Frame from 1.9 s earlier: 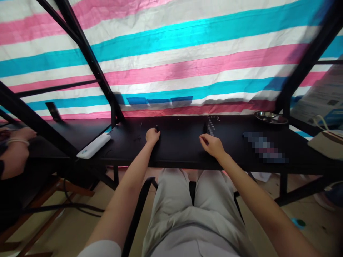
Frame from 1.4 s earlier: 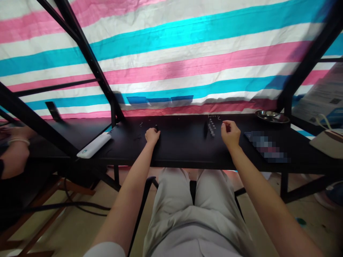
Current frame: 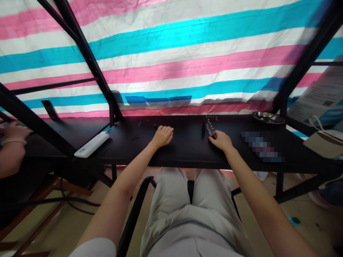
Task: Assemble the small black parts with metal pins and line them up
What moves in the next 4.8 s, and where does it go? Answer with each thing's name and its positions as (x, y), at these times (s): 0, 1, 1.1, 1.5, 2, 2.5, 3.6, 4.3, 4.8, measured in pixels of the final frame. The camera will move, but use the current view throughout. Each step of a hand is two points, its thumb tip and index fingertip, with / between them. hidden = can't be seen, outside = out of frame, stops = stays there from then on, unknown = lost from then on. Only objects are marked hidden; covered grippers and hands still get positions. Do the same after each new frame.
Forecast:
small black part with metal pins: (203, 131) (199, 136) (197, 134) (182, 131) (181, 130) (182, 129) (186, 132) stops
left hand: (172, 134)/(174, 131) (198, 135)/(200, 134) (195, 135)/(198, 134) (179, 132)/(181, 130) (177, 132)/(179, 130) (178, 131)/(179, 129) (183, 135)/(187, 130) stops
right hand: (210, 137)/(212, 136) (210, 136)/(212, 136) (210, 136)/(212, 136) (207, 139)/(207, 140) (188, 137)/(188, 137) stops

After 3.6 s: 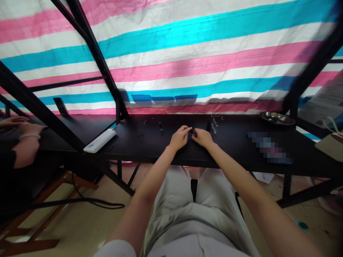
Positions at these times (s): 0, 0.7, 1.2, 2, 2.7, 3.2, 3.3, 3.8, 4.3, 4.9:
small black part with metal pins: (191, 131) (191, 131) (191, 131) (186, 132) (163, 129) (163, 128) stops
left hand: (188, 134)/(193, 128) (186, 134)/(192, 126) (186, 135)/(193, 127) (187, 133)/(185, 135) (165, 131)/(164, 130) (165, 129)/(163, 129) (166, 129)/(163, 128) (165, 131)/(163, 130) (158, 125)/(155, 125) (159, 127)/(158, 129)

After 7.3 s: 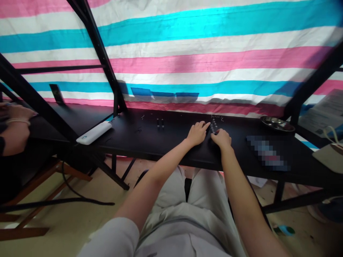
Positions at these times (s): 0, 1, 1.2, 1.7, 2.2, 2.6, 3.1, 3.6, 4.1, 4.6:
small black part with metal pins: (207, 129) (196, 129) (191, 128) (192, 129) (193, 129) (194, 133) (194, 134) (194, 132) (173, 125) (168, 124)
left hand: (205, 132)/(209, 124) (196, 130)/(196, 130) (189, 129)/(189, 128) (189, 128)/(190, 128) (190, 128)/(191, 127) (192, 131)/(193, 131) (192, 132)/(193, 131) (169, 121)/(172, 121) (150, 129)/(151, 128) (151, 129)/(151, 127)
right hand: (212, 134)/(215, 133) (212, 134)/(213, 134) (209, 135)/(210, 135) (197, 135)/(197, 134) (197, 135)/(197, 135) (195, 135)/(197, 135) (193, 136)/(194, 136) (191, 134)/(190, 133) (172, 129)/(173, 129) (166, 128)/(169, 127)

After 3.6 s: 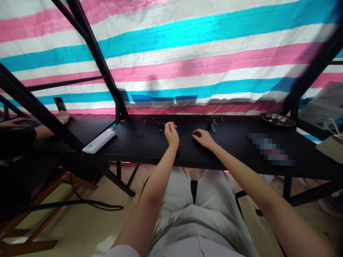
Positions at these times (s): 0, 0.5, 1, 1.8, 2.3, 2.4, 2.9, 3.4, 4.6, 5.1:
small black part with metal pins: (197, 133) (175, 128) (170, 128) stops
left hand: (171, 124)/(174, 124) (154, 133)/(154, 132) (154, 133)/(154, 132) (183, 127)/(184, 121) (207, 128)/(209, 120) (208, 129)/(212, 120) (206, 130)/(209, 128) (202, 128)/(204, 126) (200, 127)/(202, 125) (202, 129)/(204, 127)
right hand: (193, 136)/(192, 135) (174, 132)/(175, 132) (169, 131)/(171, 130) (190, 138)/(190, 138) (212, 135)/(214, 137) (214, 134)/(216, 135) (212, 131)/(215, 131) (213, 130)/(214, 131) (209, 131)/(208, 130) (206, 132)/(205, 128)

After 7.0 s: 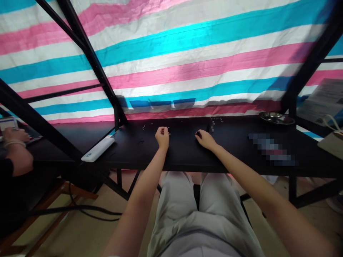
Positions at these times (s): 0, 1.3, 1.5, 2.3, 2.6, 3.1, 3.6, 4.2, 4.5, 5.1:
small black part with metal pins: (198, 133) (170, 133) stops
small black part with metal pins: hidden hidden hidden (207, 129) (207, 129) (207, 129) (208, 128) (206, 128) (190, 132) (186, 135)
left hand: (166, 127)/(168, 130) (164, 129)/(166, 133) (165, 129)/(167, 133) (169, 131)/(171, 135) (170, 131)/(171, 135) (170, 131)/(171, 135) (175, 133)/(176, 137) (180, 135)/(179, 139) (186, 138)/(188, 131) (185, 137)/(186, 134)
right hand: (196, 136)/(196, 135) (173, 136)/(175, 134) (178, 137)/(178, 136) (212, 123)/(218, 122) (212, 124)/(216, 124) (215, 124)/(216, 124) (208, 127)/(207, 126) (205, 127)/(205, 128) (191, 133)/(191, 135) (188, 136)/(184, 134)

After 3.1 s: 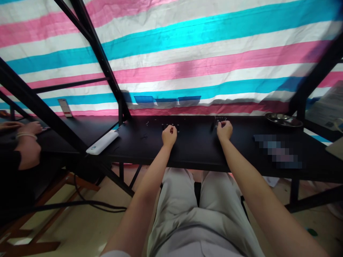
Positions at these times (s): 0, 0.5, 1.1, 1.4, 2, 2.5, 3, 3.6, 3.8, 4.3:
small black part with metal pins: (212, 127) (213, 126) (210, 126) (195, 130) (191, 133) stops
left hand: (174, 127)/(175, 132) (180, 130)/(180, 134) (184, 132)/(183, 137) (190, 135)/(193, 129) (189, 135)/(191, 132) (188, 132)/(188, 130) (187, 132)/(188, 130) (187, 132)/(189, 130) (187, 132)/(188, 130) (190, 135)/(190, 133)
right hand: (220, 123)/(221, 123) (213, 126)/(211, 125) (209, 125)/(209, 126) (196, 131)/(196, 133) (193, 134)/(189, 132) (193, 132)/(192, 127) (194, 132)/(191, 128) (194, 133)/(192, 130) (194, 132)/(192, 130) (194, 135)/(189, 129)

